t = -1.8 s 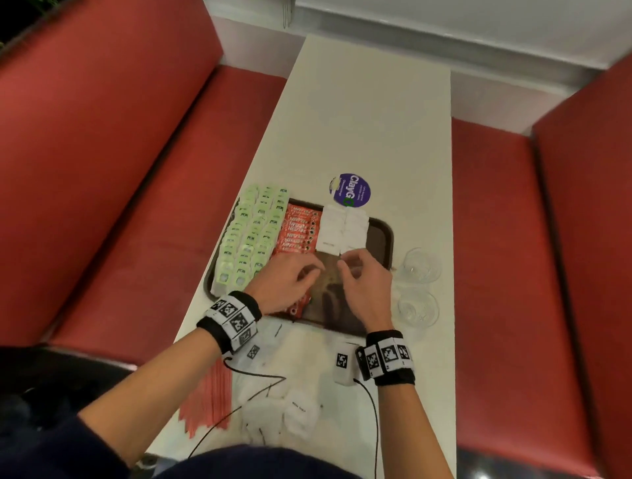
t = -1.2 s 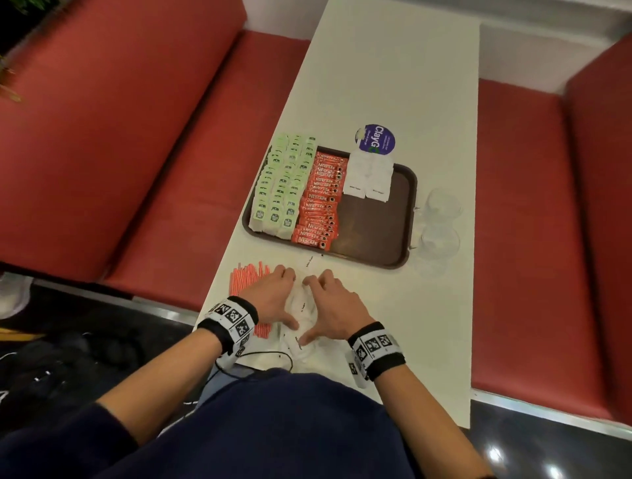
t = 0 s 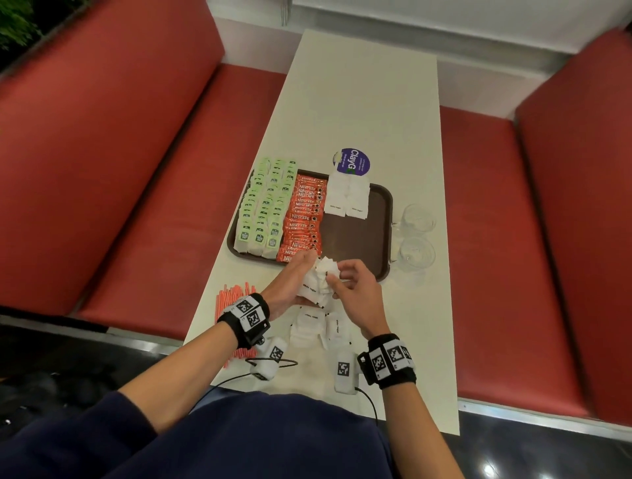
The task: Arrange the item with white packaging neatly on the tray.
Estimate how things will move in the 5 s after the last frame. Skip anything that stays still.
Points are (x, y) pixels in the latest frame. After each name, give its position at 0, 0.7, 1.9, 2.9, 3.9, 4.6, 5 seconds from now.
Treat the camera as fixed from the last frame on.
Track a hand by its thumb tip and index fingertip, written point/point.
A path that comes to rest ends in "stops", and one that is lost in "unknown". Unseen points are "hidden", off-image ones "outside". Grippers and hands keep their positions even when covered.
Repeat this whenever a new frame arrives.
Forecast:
first bunch of white sugar packets: (318, 281) (313, 236) (300, 218) (310, 216) stops
white sugar packet: hidden (338, 236) (335, 212) (337, 203) stops
white sugar packet: hidden hidden hidden (339, 224) (358, 215) (359, 205) (359, 205)
left hand: (319, 254)/(323, 261) (335, 239)/(320, 228) (306, 213)/(301, 214) (322, 221)/(314, 208) (309, 227)/(307, 212) (324, 221)/(313, 209) (315, 220)/(307, 212)
right hand: (329, 274)/(335, 268) (342, 245)/(346, 242) (342, 214)/(349, 213) (347, 225)/(348, 222) (367, 218)/(374, 209) (333, 223)/(335, 228) (342, 222)/(349, 219)

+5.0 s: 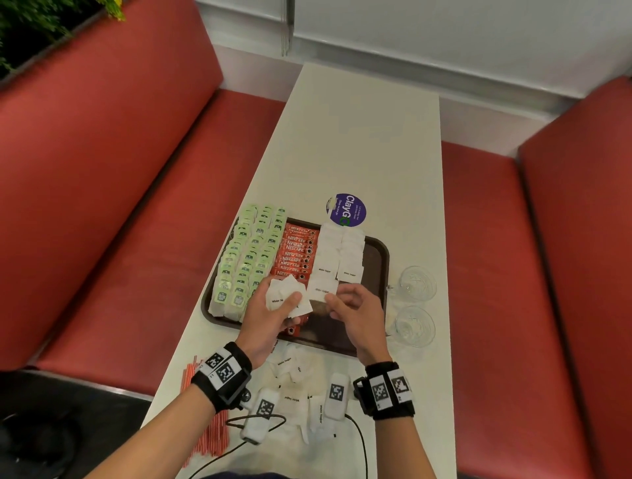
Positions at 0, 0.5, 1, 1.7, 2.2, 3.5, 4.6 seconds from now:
white sugar packet: (322, 289) (324, 277) (323, 276) (323, 277) (323, 277) (323, 277) hidden
white sugar packet: hidden hidden hidden (321, 298) (339, 291) (350, 282) (347, 283)
left hand: (299, 294)/(290, 281) (289, 304)/(283, 286) (291, 306)/(287, 285) (311, 290)/(302, 277) (312, 289)/(301, 276) (297, 299)/(296, 276) (285, 303)/(282, 287)
right hand: (330, 294)/(338, 289) (331, 281)/(342, 280) (329, 278)/(338, 279) (324, 301)/(325, 300) (350, 290)/(358, 287) (338, 272)/(344, 277) (327, 288)/(337, 288)

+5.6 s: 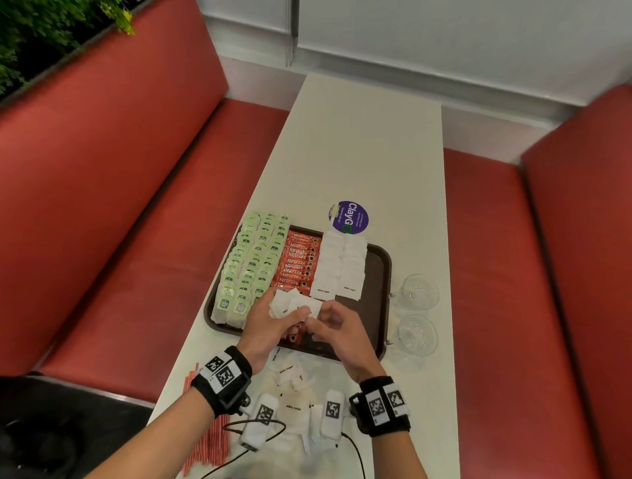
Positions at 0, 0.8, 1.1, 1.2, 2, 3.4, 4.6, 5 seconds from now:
first bunch of white sugar packets: (286, 304) (291, 308) (290, 309) (291, 308) (287, 316) (261, 314) (293, 317) (295, 319)
white sugar packet: (308, 306) (348, 295) (348, 295) (348, 296) (349, 296) (349, 296) hidden hidden
white sugar packet: hidden hidden hidden hidden (313, 320) (323, 299) stops
left hand: (308, 308)/(298, 292) (294, 317)/(296, 298) (294, 316)/(295, 298) (295, 315)/(296, 297) (306, 326)/(300, 311) (266, 321)/(271, 308) (300, 316)/(307, 314) (295, 321)/(299, 311)
right hand: (310, 318)/(312, 313) (355, 300)/(364, 296) (350, 300)/(360, 290) (347, 299)/(355, 290) (318, 326)/(321, 319) (316, 315)/(319, 314) (356, 305)/(356, 304) (363, 301)/(365, 300)

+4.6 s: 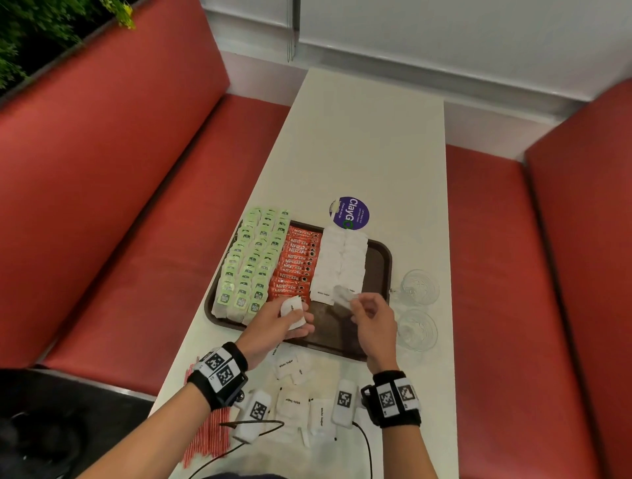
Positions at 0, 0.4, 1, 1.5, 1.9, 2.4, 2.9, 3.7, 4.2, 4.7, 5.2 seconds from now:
first bunch of white sugar packets: (292, 311) (294, 313) (306, 309) (305, 337) (317, 310) (327, 304) (321, 305) stops
second bunch of white sugar packets: (299, 402) (299, 402) (299, 402) (299, 402) (299, 402) (299, 402) (299, 402) (287, 414) (282, 412) (251, 392) (283, 368)
left hand: (300, 310)/(306, 308) (295, 315)/(299, 305) (302, 303)/(303, 302) (318, 330)/(311, 316) (314, 320)/(308, 302) (272, 330)/(273, 329) (274, 347)/(272, 346) (290, 380)/(286, 360) (244, 375)/(241, 370) (263, 362)/(269, 366) (283, 341)/(305, 347)
right hand: (355, 300)/(356, 299) (363, 296)/(365, 295) (324, 295)/(327, 296) (314, 325)/(317, 322) (330, 316)/(337, 312) (336, 309)/(341, 306) (318, 315)/(322, 320) (286, 385)/(299, 362) (266, 447)/(275, 399) (291, 360)/(290, 357) (271, 385)/(290, 328)

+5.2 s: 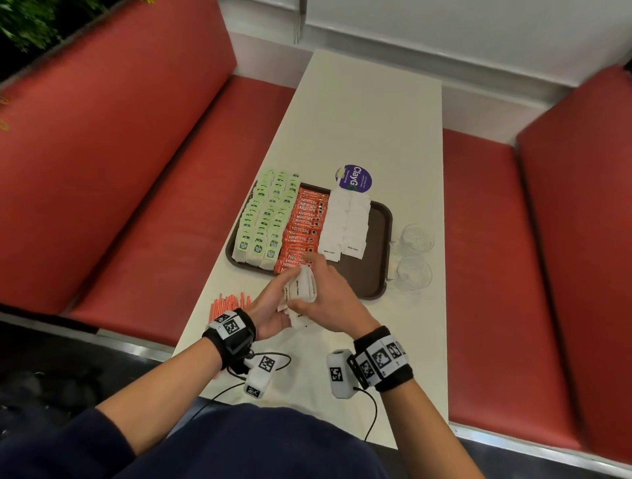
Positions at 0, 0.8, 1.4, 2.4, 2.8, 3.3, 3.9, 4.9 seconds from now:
second bunch of white sugar packets: (301, 289) (305, 271) (298, 267) (303, 266) (299, 267) (287, 267) (291, 262) (297, 253)
white sugar packet: hidden (336, 265) (349, 253) hidden hidden hidden hidden hidden
left hand: (301, 268)/(319, 277) (324, 266)/(317, 249) (315, 258)/(309, 252) (313, 253)/(309, 241) (309, 252)/(306, 246) (297, 263)/(294, 250) (301, 269)/(294, 248) (313, 256)/(307, 243)
right hand: (292, 301)/(306, 258) (341, 261)/(341, 257) (358, 250)/(355, 246) (323, 253)/(328, 255) (338, 250)/(341, 244) (337, 257)/(337, 251) (336, 254)/(340, 245) (333, 270)/(338, 268)

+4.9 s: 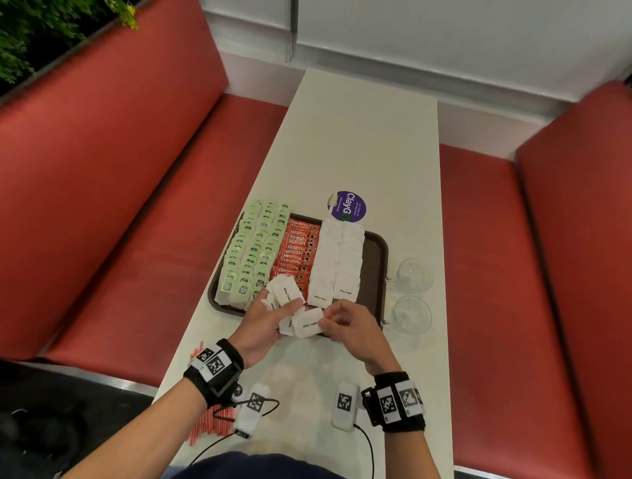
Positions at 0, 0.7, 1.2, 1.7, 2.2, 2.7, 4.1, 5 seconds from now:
second bunch of white sugar packets: (283, 297) (278, 304) (283, 304) (282, 313) (275, 315) (277, 317) (284, 318) (289, 310)
white sugar packet: (308, 322) (344, 303) (344, 300) hidden hidden hidden hidden hidden
white sugar packet: hidden hidden hidden (308, 298) (318, 306) stops
left hand: (299, 305)/(294, 288) (287, 302)/(284, 286) (295, 304)/(292, 289) (296, 305)/(297, 295) (276, 302)/(283, 297) (280, 303)/(285, 300) (288, 335)/(290, 299) (298, 322)/(293, 294)
right hand: (322, 319)/(327, 316) (359, 308)/(359, 300) (335, 295)/(344, 293) (317, 296)/(320, 300) (325, 298)/(325, 295) (320, 302)/(318, 295) (352, 297)/(348, 294) (330, 294)/(331, 294)

